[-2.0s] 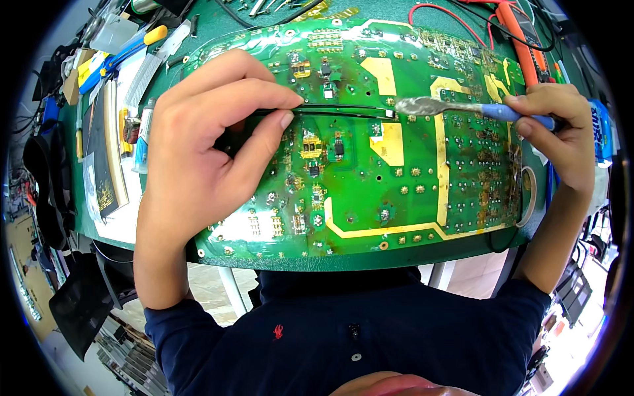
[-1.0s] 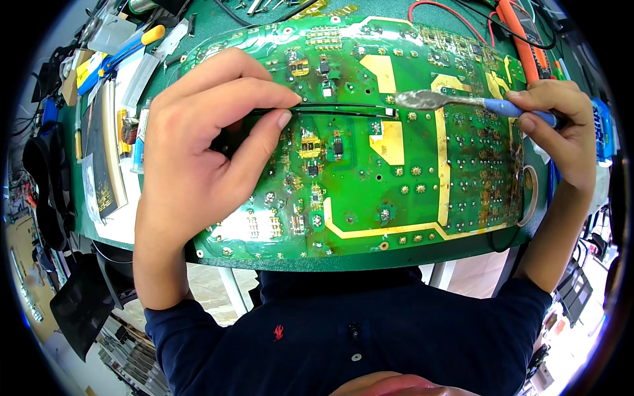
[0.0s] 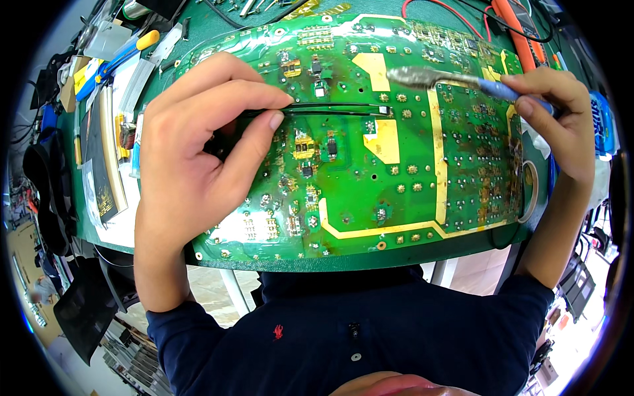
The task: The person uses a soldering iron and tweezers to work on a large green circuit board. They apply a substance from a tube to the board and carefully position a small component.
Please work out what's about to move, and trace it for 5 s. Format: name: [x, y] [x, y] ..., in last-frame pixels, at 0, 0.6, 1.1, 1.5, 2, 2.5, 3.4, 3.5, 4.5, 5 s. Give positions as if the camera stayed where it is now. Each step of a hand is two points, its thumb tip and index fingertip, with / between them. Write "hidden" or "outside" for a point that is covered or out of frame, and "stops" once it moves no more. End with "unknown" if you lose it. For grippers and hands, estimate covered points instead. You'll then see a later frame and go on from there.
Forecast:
black tweezers: [307, 109] [294, 101] [293, 102] [296, 104] [298, 105] [297, 107] [282, 78] [281, 78] [286, 84] [291, 88]
blue-handled toothbrush: [474, 83] [468, 83] [450, 102] [444, 106] [453, 104] [486, 81] [470, 80] [469, 81] [463, 87] [461, 90]
small black chip component: [383, 110] [369, 106] hidden hidden hidden hidden [402, 74] [401, 76] [395, 86] [395, 91]
left hand: [259, 114]/[274, 100] [244, 105]/[261, 89] [244, 108]/[260, 92] [244, 109]/[263, 94] [245, 110]/[264, 94] [247, 111]/[263, 98] [236, 95]/[246, 70] [235, 94]/[245, 68] [238, 96]/[251, 74] [237, 97]/[253, 75]
right hand: [516, 104]/[505, 85] [518, 107]/[508, 84] [501, 122]/[491, 97] [498, 127]/[488, 101] [498, 111]/[492, 97] [531, 105]/[521, 80] [518, 90]/[504, 95] [517, 90]/[504, 96] [513, 94]/[499, 99] [509, 96]/[496, 102]

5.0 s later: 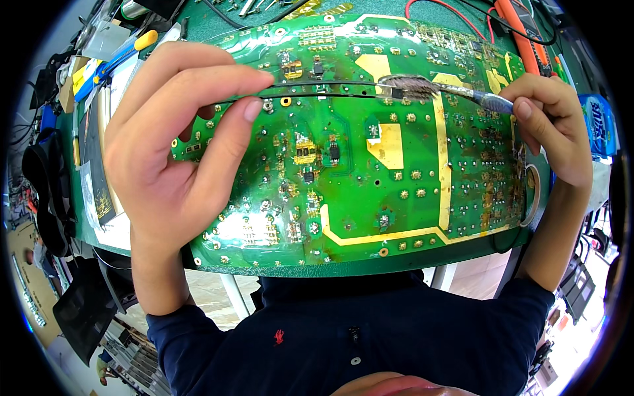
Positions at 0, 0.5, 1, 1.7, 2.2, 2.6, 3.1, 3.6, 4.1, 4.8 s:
black tweezers: [292, 90] [292, 99] [283, 104] [285, 101] [289, 101] [290, 103] [292, 106] [290, 106] [288, 107] [288, 111]
blue-handled toothbrush: [466, 93] [472, 82] [467, 87] [466, 88] [466, 89] [455, 103] [456, 109] [445, 109] [442, 113] [486, 94]
small black chip component: [397, 93] [383, 102] [366, 112] [366, 112] [369, 110] hidden hidden hidden hidden hidden
left hand: [237, 100]/[253, 77] [231, 104]/[248, 82] [226, 110]/[247, 89] [231, 105]/[251, 87] [241, 104]/[254, 88] [239, 106]/[257, 92] [238, 111]/[258, 95] [235, 111]/[254, 97] [240, 111]/[256, 100] [236, 115]/[255, 101]
right hand: [514, 100]/[501, 106] [517, 94]/[506, 97] [517, 110]/[508, 95] [517, 110]/[507, 95] [514, 110]/[505, 95] [506, 117]/[498, 100] [507, 123]/[504, 107] [494, 125]/[491, 107] [488, 127]/[486, 113] [529, 120]/[523, 94]

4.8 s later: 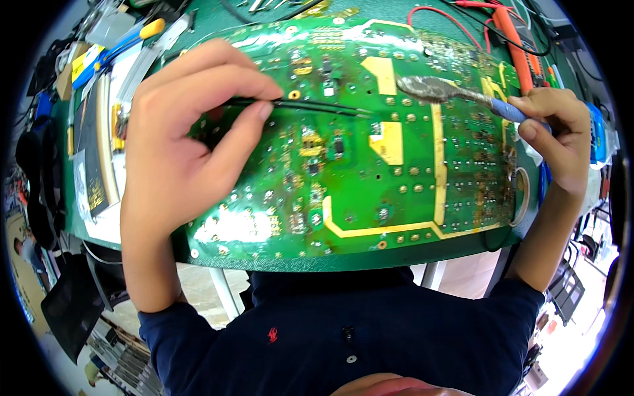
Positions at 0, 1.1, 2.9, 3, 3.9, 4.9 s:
black tweezers: [295, 105] [289, 78] [299, 87] [300, 88] [301, 93] [301, 96]
blue-handled toothbrush: [479, 99] [480, 88] [468, 84] [467, 84] [465, 88] [463, 100]
small black chip component: hidden [405, 77] [370, 111] stops
left hand: [244, 106]/[264, 93] [234, 90]/[250, 67] [251, 85]/[268, 67] [253, 86]/[271, 68] [256, 92]/[271, 75] [260, 93]/[272, 79]
right hand: [520, 124]/[515, 100] [514, 110]/[512, 100] [511, 113]/[503, 95] [510, 113]/[502, 95] [507, 115]/[500, 98] [507, 122]/[502, 107]

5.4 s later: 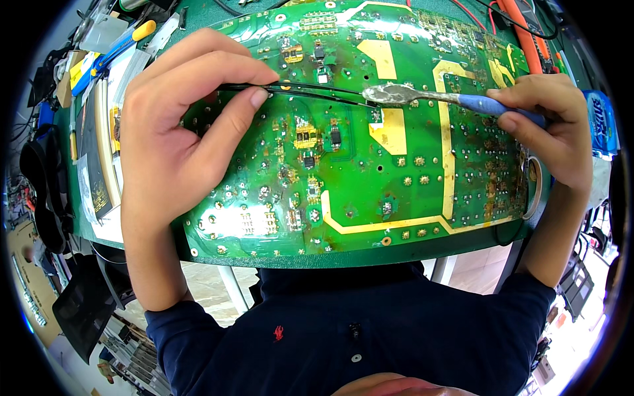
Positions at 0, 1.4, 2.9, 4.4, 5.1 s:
black tweezers: [295, 89] [293, 93] [296, 93] [294, 84] [283, 80]
blue-handled toothbrush: [456, 98] [448, 102] [449, 100] [489, 95] [486, 97]
small black chip component: [371, 104] hidden hidden [412, 117] [412, 117]
left hand: [247, 90]/[262, 75] [243, 97]/[259, 83] [245, 98]/[260, 83] [242, 90]/[260, 69] [232, 90]/[251, 66]
right hand: [508, 114]/[505, 98] [498, 115]/[494, 98] [497, 117]/[494, 100] [530, 116]/[524, 95] [525, 114]/[521, 93]

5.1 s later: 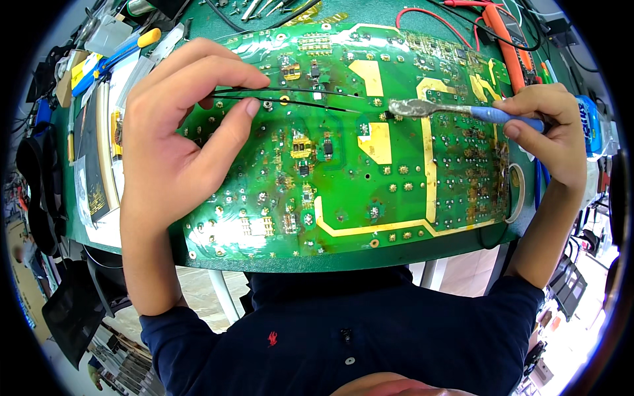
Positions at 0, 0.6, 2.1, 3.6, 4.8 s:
black tweezers: [282, 96] [308, 104] [249, 49] outside outside
blue-handled toothbrush: [468, 110] [471, 67] [497, 1] [443, 10] outside
left hand: [236, 103]/[254, 82] [261, 108]/[282, 88] [215, 65]/[216, 49] [182, 35]/[191, 13] [190, 38]/[202, 14]
right hand: [505, 123]/[500, 104] [507, 97]/[500, 79] [531, 56]/[520, 48] [466, 14]/[454, 9] [453, 6]/outside

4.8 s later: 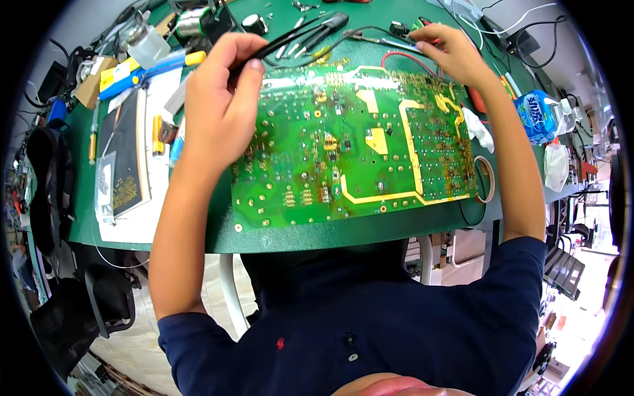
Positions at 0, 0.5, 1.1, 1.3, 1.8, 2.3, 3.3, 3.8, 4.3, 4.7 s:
black tweezers: [282, 41] [290, 58] [400, 83] [436, 76] [430, 153] [429, 147] [388, 122] [383, 111] stops
small black chip component: [387, 132] [387, 132] [387, 132] [387, 132] [387, 132] [388, 122] [328, 114] stops
left hand: [259, 63]/[265, 48] [280, 73]/[285, 49] [370, 93]/[369, 78] [284, 47]/[282, 40] [240, 61]/[241, 48] [250, 57]/[251, 47] [291, 64]/[282, 58] [285, 68]/[280, 55] [276, 71]/[271, 57] [277, 71]/[273, 57]
right hand: [421, 46]/[415, 38] [461, 115]/[452, 105] [413, 64]/[381, 54] [449, 101]/[441, 88] [442, 167]/[444, 157] [439, 161]/[442, 155] [397, 130]/[398, 121] [401, 114]/[388, 101] stops

